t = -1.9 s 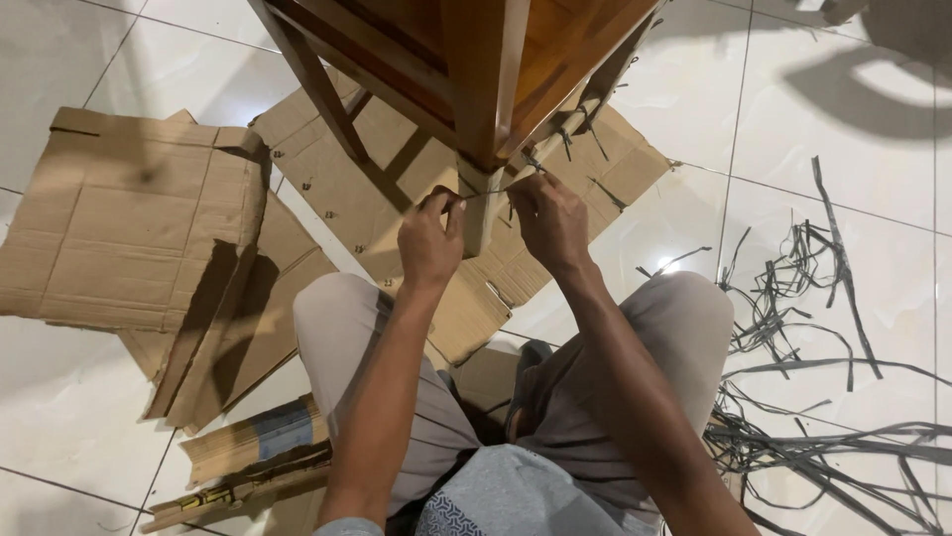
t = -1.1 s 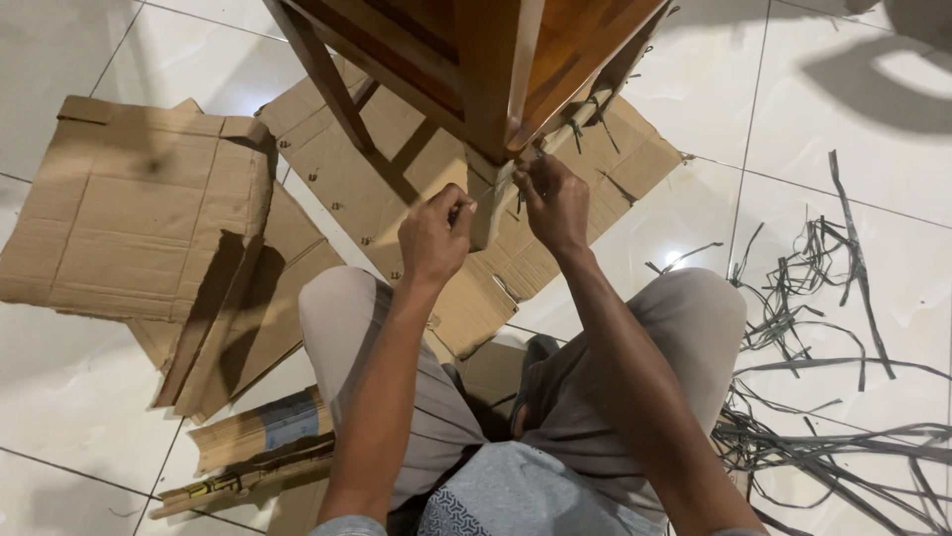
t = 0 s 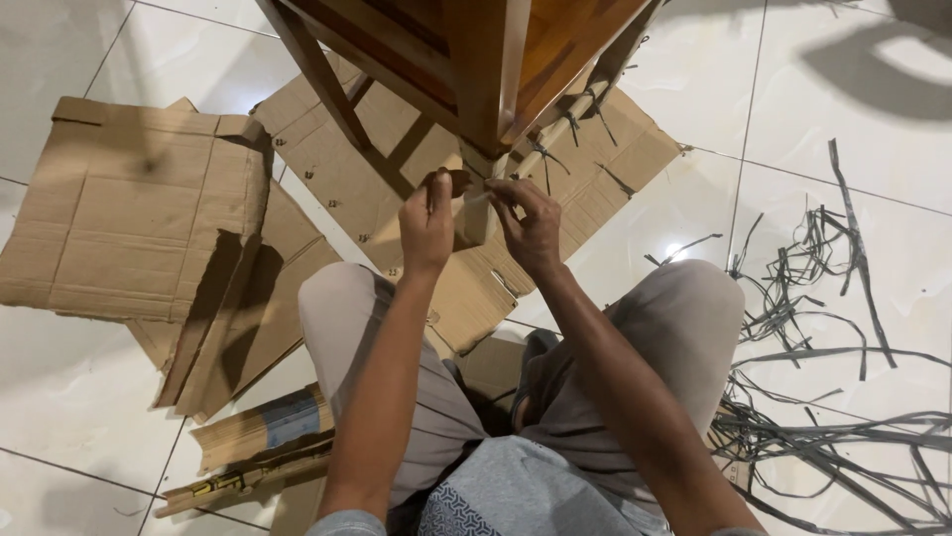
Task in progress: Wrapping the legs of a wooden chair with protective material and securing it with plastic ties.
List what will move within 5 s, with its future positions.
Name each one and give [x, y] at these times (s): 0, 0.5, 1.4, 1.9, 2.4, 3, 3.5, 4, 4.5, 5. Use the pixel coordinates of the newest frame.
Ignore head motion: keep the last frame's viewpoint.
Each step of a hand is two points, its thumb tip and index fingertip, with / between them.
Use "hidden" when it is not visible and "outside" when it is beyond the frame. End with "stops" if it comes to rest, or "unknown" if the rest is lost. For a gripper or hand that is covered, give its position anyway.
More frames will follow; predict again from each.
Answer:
left hand: [441, 177]/[464, 190] [481, 189]/[477, 190] [473, 190]/[475, 189] [479, 192]/[479, 191] [477, 196]/[475, 195] [470, 189]/[471, 185] [468, 192]/[468, 193] [467, 194]/[465, 198] [464, 189]/[464, 186] [460, 188]/[465, 183]
right hand: [489, 193]/[486, 185] [487, 197]/[483, 189] [488, 188]/[493, 185] [485, 196]/[484, 184] [484, 197]/[483, 183] [483, 199]/[479, 187] [480, 203]/[478, 190] [479, 205]/[478, 193] [489, 204]/[491, 200] [496, 204]/[495, 206]

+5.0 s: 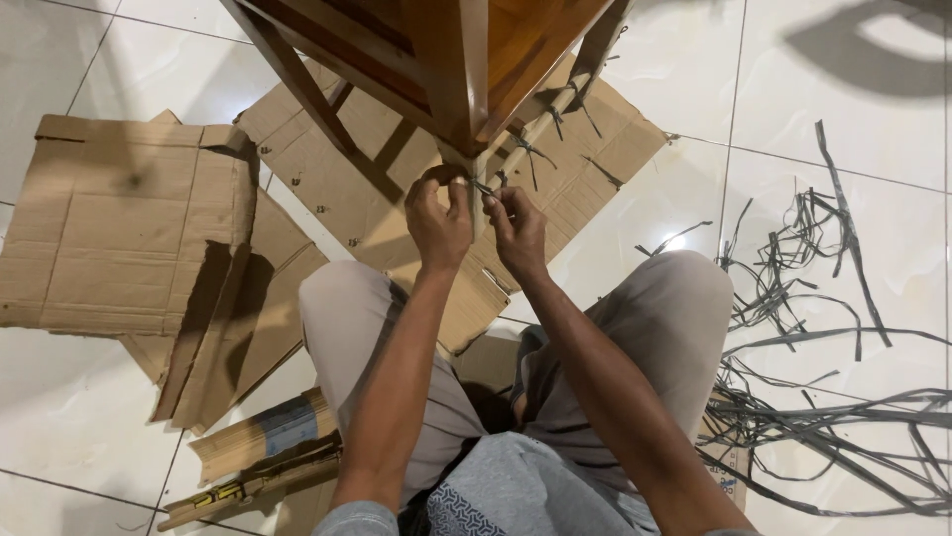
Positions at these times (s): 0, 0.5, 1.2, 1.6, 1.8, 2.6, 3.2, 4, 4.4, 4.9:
thin bent dark plastic tie strip: hidden hidden hidden hidden hidden hidden hidden hidden [657, 288] [655, 250]
left hand: [451, 184]/[456, 179] [465, 181]/[460, 176] [479, 185]/[463, 189] [495, 225]/[486, 223] [510, 241]/[502, 241] [565, 290]/[565, 288] [570, 295]/[570, 292] [566, 296]/[565, 292] [562, 298]/[561, 293] [581, 287]/[579, 284]
right hand: [488, 198]/[488, 200] [487, 201]/[489, 206] [483, 217]/[484, 219] [493, 241]/[493, 236] [505, 255]/[510, 257] [568, 302]/[568, 300] [612, 315]/[623, 307] [615, 304]/[627, 291] [621, 318]/[628, 310] [620, 284]/[617, 271]

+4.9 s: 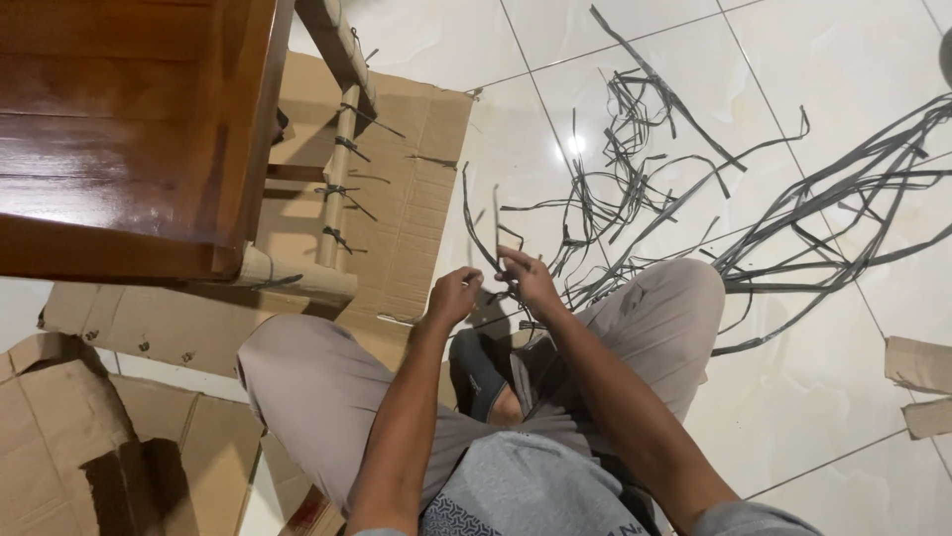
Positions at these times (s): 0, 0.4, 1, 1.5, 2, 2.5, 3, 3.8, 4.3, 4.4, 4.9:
thin bent dark plastic tie strip: [498, 238] [474, 275] [466, 272] [469, 271] [499, 289] [410, 289] stops
dark plastic tie strip: hidden hidden hidden [598, 197] [598, 197] [613, 193] [595, 216] [507, 267] [458, 274] [454, 277] [412, 296]
left hand: [480, 280]/[479, 275] [474, 272]/[475, 271] [469, 263]/[467, 268] [438, 262]/[449, 265] [490, 291]/[479, 282] [491, 310]/[485, 296] [495, 307]/[489, 295] [503, 268]/[507, 263] [450, 266]/[455, 266] [448, 272]/[451, 275] [411, 286]/[409, 286]
right hand: [507, 262]/[500, 249] [479, 291]/[476, 286] [494, 274]/[494, 289] [523, 266]/[528, 276] [591, 240]/[605, 227] [600, 231]/[611, 221] [590, 243]/[595, 237] [515, 280]/[513, 275] [497, 294]/[499, 298] [481, 299]/[481, 284] [423, 294]/[430, 295]

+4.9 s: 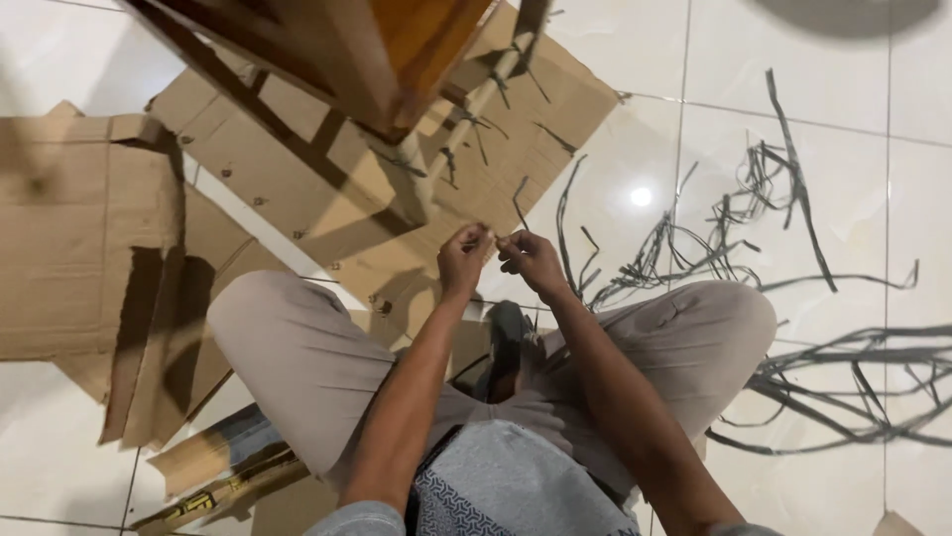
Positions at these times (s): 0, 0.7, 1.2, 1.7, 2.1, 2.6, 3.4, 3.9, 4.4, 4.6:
dark plastic tie strip: [494, 238] [447, 203] [444, 194] [406, 184] [441, 206] [448, 212] [452, 209] stops
left hand: [494, 232]/[488, 231] [456, 201]/[423, 162] [455, 201]/[430, 155] [399, 196]/[393, 184] [423, 206]/[424, 196] [435, 208]/[438, 210] [453, 212]/[451, 214] [466, 233]/[464, 227] [448, 215]/[447, 207] [448, 216]/[448, 208]
right hand: [499, 244]/[502, 249] [466, 184]/[459, 173] [470, 189]/[455, 172] [459, 180]/[459, 186] [466, 183]/[467, 186] [467, 183]/[467, 186] [450, 196]/[455, 202] stops

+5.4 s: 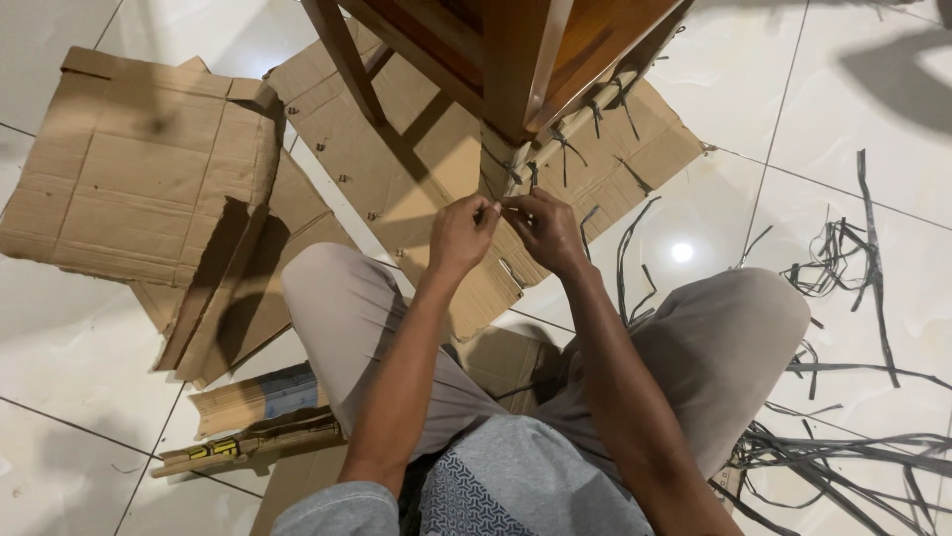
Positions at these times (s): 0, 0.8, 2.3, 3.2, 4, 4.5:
dark plastic tie strip: [500, 207] [497, 210] [504, 188] [501, 182] [506, 209] [507, 199]
left hand: [488, 214]/[491, 221] [494, 196]/[493, 198] [477, 200]/[473, 210] [478, 193]/[483, 189] [512, 204]/[508, 205] [500, 207]/[501, 200]
right hand: [509, 215]/[502, 204] [509, 201]/[517, 198] [531, 183]/[535, 190] [528, 193]/[520, 191] [509, 214]/[512, 208] [510, 210]/[513, 197]

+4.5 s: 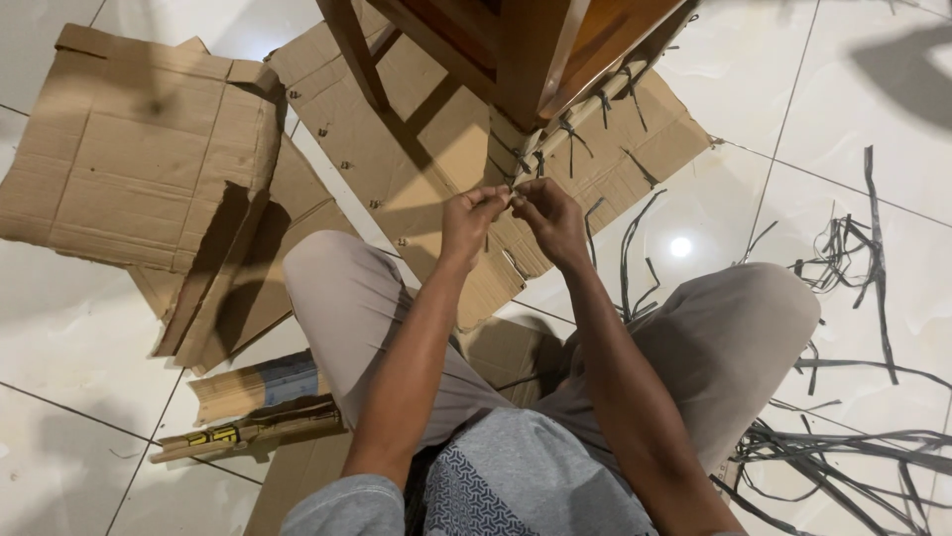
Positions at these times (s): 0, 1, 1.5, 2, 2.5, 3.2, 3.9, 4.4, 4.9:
dark plastic tie strip: [512, 192] [508, 184] [512, 185] [505, 181] [507, 183] [507, 180] [513, 173] [514, 158] [514, 158]
left hand: [505, 201]/[506, 193] [480, 179]/[495, 188] [502, 189]/[498, 188] [500, 191]/[503, 188] [499, 198]/[502, 189] [500, 195]/[497, 193] [493, 200]/[488, 199] [505, 209]/[498, 204] [521, 256]/[522, 257]
right hand: [515, 204]/[518, 191] [518, 190]/[518, 188] [518, 187]/[524, 181] [517, 192]/[510, 187] [515, 197]/[508, 190] [523, 184]/[517, 190] [528, 168]/[523, 175] [590, 149]/[578, 137] [555, 227]/[558, 225]

